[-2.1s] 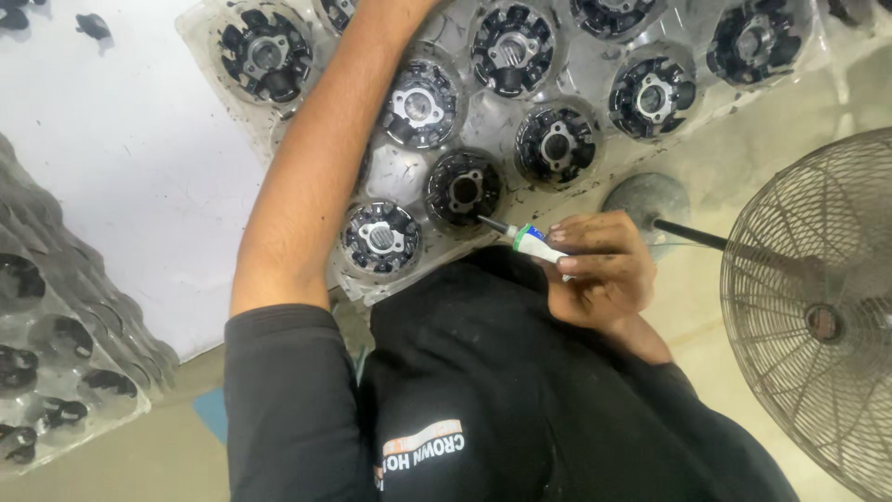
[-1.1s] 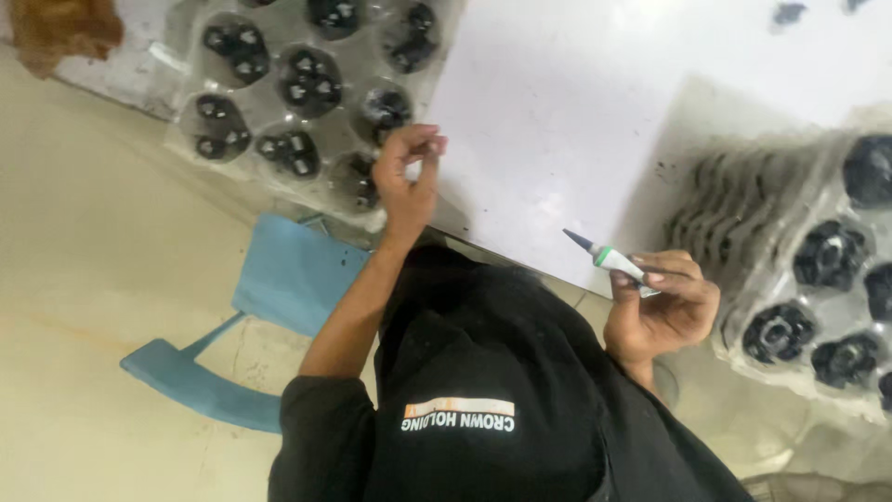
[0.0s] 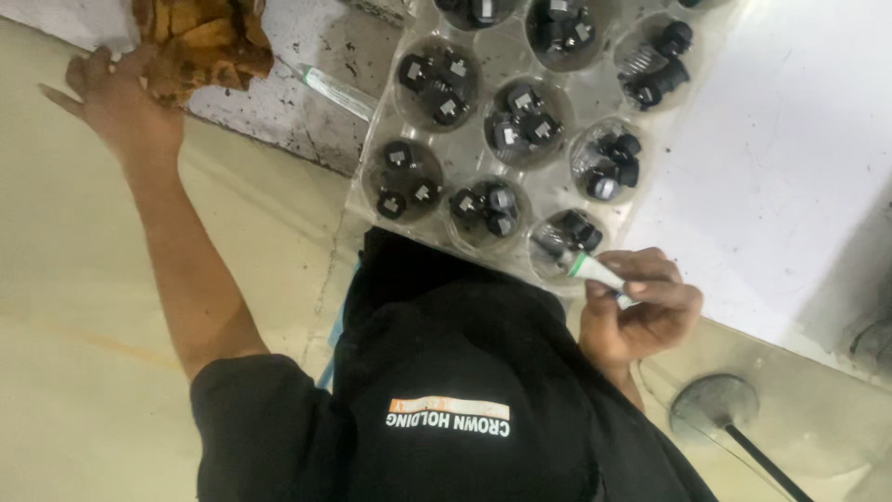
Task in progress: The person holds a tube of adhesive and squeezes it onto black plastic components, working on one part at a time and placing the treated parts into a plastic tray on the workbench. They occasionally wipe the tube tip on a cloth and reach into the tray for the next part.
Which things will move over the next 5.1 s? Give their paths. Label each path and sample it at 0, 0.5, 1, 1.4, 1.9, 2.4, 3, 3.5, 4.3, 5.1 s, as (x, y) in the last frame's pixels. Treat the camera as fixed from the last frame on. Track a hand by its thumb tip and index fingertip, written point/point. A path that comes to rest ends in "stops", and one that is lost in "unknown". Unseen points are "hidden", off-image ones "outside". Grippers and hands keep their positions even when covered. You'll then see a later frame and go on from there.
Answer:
white adhesive tube with black nozzle: (592, 271) (454, 277) (294, 204) (301, 164) (303, 183) (317, 191) (321, 223) (325, 226) (322, 232) (321, 256)
stained orange cloth: (203, 42) (217, 76) (237, 113) (237, 121) (249, 139) (247, 160) (270, 175) (279, 177) (283, 189) (289, 211)
left hand: (160, 71)/(145, 26) (157, 68)/(147, 77) (239, 137)/(206, 127) (249, 164)/(246, 162) (264, 178)/(258, 161) (273, 194)/(258, 185) (287, 210)/(277, 198) (292, 213)/(280, 197) (289, 221)/(280, 204) (274, 244)/(268, 227)
right hand: (601, 278)/(639, 288) (460, 296)/(491, 295) (308, 215)/(322, 206) (308, 168)/(323, 158) (305, 188)/(309, 172) (327, 196)/(340, 189) (312, 238)/(315, 231) (329, 232)/(331, 232) (327, 237)/(328, 233) (332, 277)/(322, 262)

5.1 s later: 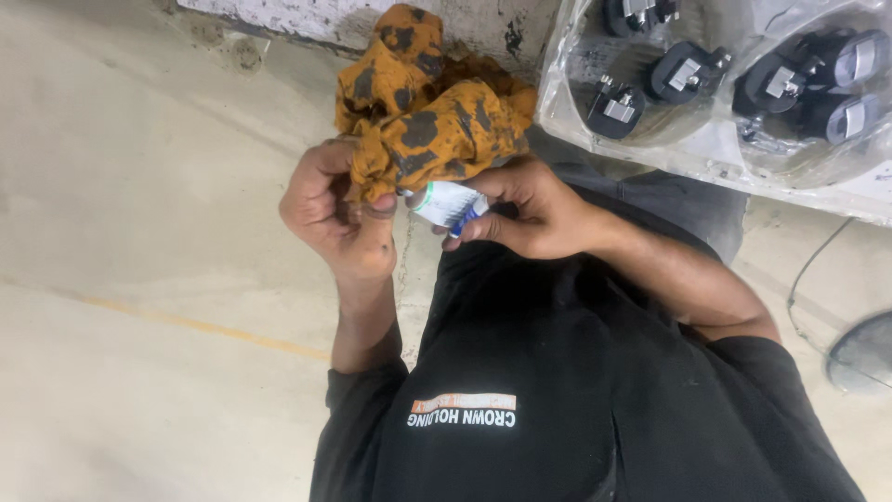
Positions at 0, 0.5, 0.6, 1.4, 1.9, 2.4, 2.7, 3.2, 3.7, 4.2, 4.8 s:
white adhesive tube with black nozzle: (446, 204) (432, 217) (442, 218) (455, 207) (456, 207) (455, 197) (508, 206) (733, 267) outside (799, 288) (751, 285)
stained orange cloth: (425, 112) (426, 119) (435, 117) (383, 110) (394, 136) (377, 117) (384, 122) outside stops
black plastic component with metal terminals: outside outside outside outside outside outside outside outside outside (729, 205) (721, 206)
left hand: (389, 186)/(369, 162) (361, 203)/(365, 162) (370, 199)/(375, 159) (390, 233)/(355, 192) (405, 222)/(370, 192) (380, 181)/(362, 163) (323, 166)/(271, 109) outside outside (707, 216)/(698, 165) (694, 217)/(744, 161)
right hand: (467, 234)/(447, 213) (490, 245)/(490, 233) (491, 250)/(476, 251) (495, 246)/(480, 192) (470, 218)/(484, 187) (482, 198)/(479, 176) (530, 206)/(543, 200) (741, 283)/(784, 274) outside (843, 315)/(862, 325) (759, 300)/(797, 329)

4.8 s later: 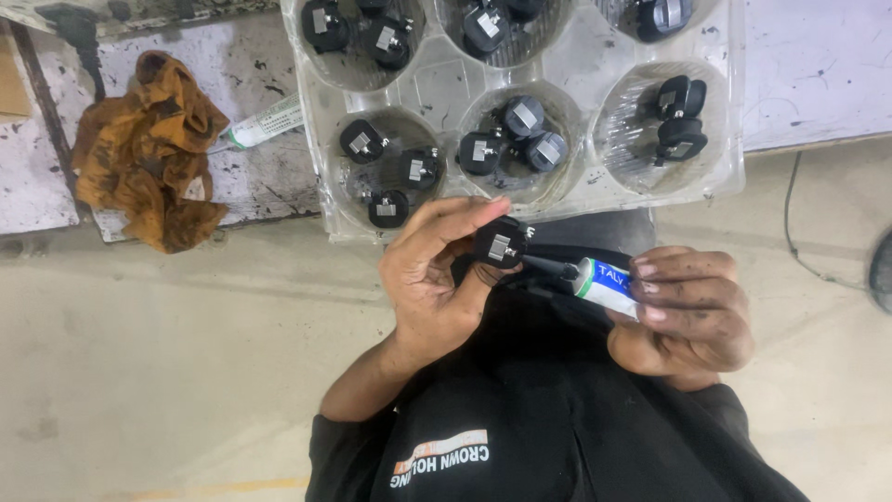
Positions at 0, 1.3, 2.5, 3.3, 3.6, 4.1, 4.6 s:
white adhesive tube with black nozzle: (602, 284) (601, 300) (608, 298) (824, 312) (830, 315) (848, 291) (757, 274)
black plastic component with metal terminals: (500, 244) (510, 246) (529, 273) (610, 151) (620, 125) (622, 121) (624, 116)
black plastic component with metal terminals: (680, 139) (680, 139) (680, 139) (680, 139) (680, 139) (663, 193) (640, 268)
left hand: (506, 254)/(501, 205) (526, 264)/(512, 212) (510, 294)/(533, 241) (591, 175)/(614, 121) (596, 139)/(594, 107) (656, 173)/(670, 168) (591, 291)/(641, 229)
right hand: (617, 294)/(650, 309) (604, 332)/(643, 336) (621, 310)/(660, 328) (832, 335)/(860, 346) (836, 340)/(876, 353) (870, 320)/outside (771, 289)/(792, 286)

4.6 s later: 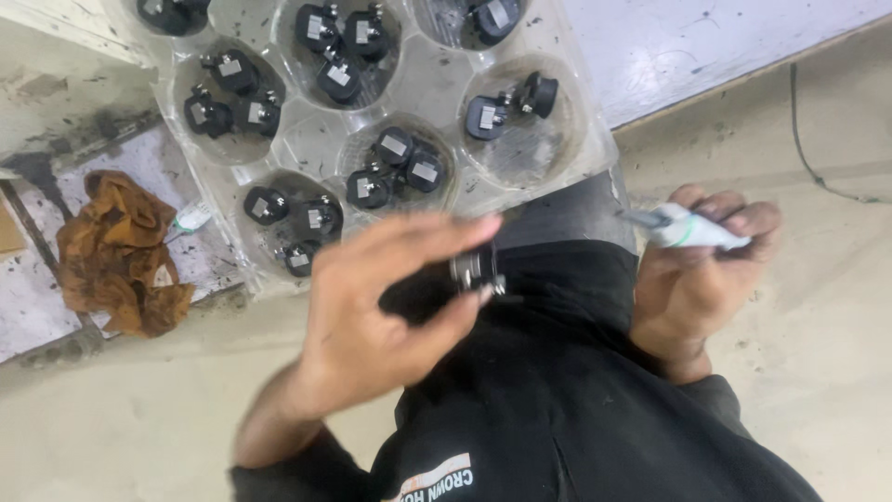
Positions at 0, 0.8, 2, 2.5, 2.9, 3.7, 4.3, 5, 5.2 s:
white adhesive tube with black nozzle: (689, 229) (547, 303) (571, 315) (557, 315) (561, 313) (733, 309) (740, 280) (615, 294) (581, 319)
black plastic component with metal terminals: (474, 266) (435, 275) (466, 292) (471, 300) (466, 300) (547, 150) (541, 139) stops
black plastic component with metal terminals: (538, 95) (538, 95) (538, 95) (538, 95) (538, 95) (538, 95) (497, 181) (445, 290) (430, 290)
left hand: (476, 292)/(484, 225) (449, 284)/(428, 242) (476, 321)/(464, 265) (467, 324)/(476, 270) (467, 328)/(474, 268) (527, 147)/(549, 129) (574, 89)/(548, 67) (472, 314)/(430, 284) (454, 299)/(414, 263)
right hand: (702, 241)/(730, 232) (564, 317)/(585, 320) (587, 331)/(628, 340) (563, 342)/(603, 335) (580, 318)/(614, 325) (737, 323)/(799, 336) (749, 296)/(799, 306) (628, 306)/(664, 287) (591, 323)/(624, 320)

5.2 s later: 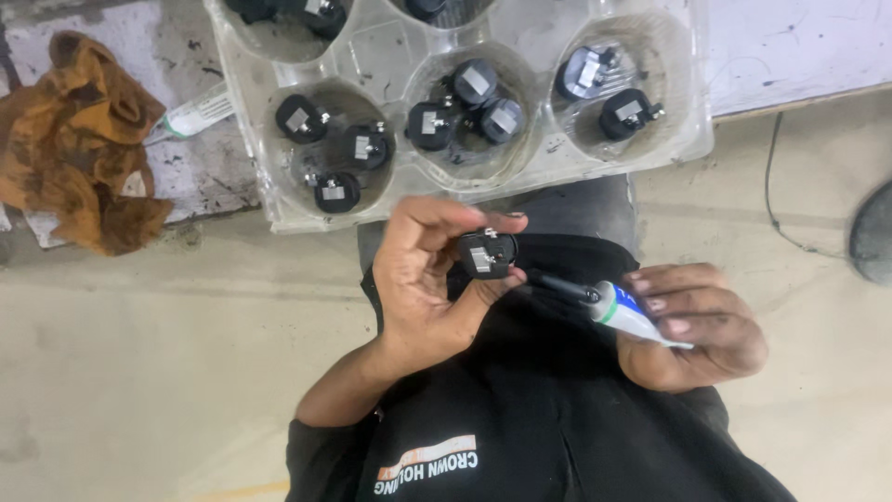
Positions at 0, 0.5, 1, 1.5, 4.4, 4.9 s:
white adhesive tube with black nozzle: (622, 311) (586, 309) (587, 310) (594, 317) (715, 265) (698, 259)
black plastic component with metal terminals: (488, 254) (494, 256) (500, 255) (506, 258) (641, 47) (641, 47)
left hand: (508, 268)/(475, 222) (503, 265)/(494, 223) (511, 269)/(500, 219) (522, 284)/(508, 230) unknown
right hand: (633, 316)/(667, 318) (592, 330)/(631, 332) (593, 328)/(628, 335) (594, 345)/(628, 341) (738, 273)/(772, 281) (716, 266)/(749, 277)

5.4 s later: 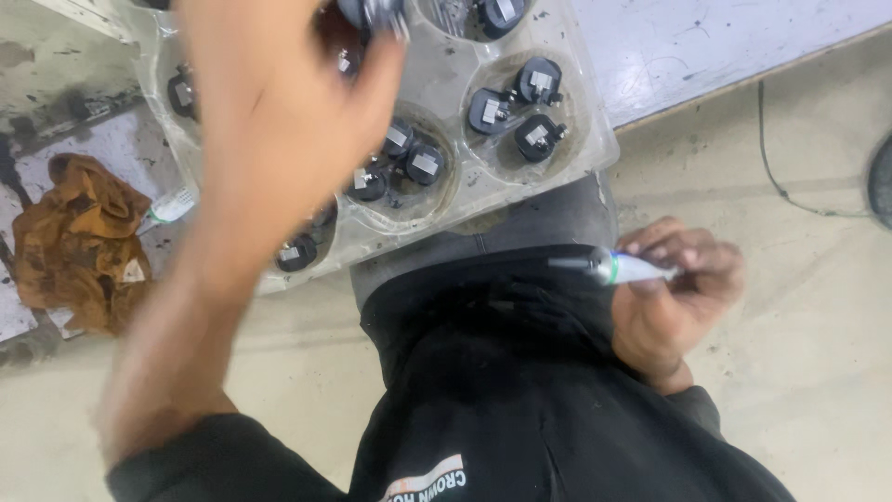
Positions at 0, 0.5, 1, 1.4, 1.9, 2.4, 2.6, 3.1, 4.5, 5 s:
white adhesive tube with black nozzle: (626, 268) (548, 289) (537, 307) (538, 299) (542, 305) (567, 298) (548, 299) (548, 299) (695, 258) (721, 244)
black plastic component with metal terminals: hidden (372, 251) (421, 272) (431, 272) (431, 271) (444, 274) (458, 281) (458, 281) hidden hidden
right hand: (641, 274)/(679, 266) (561, 311)/(595, 299) (543, 318)/(583, 318) (548, 307)/(580, 312) (554, 312)/(583, 319) (574, 322)/(613, 309) (553, 311)/(596, 310) (552, 321)/(593, 311) (705, 268)/(760, 282) (729, 252)/(775, 268)

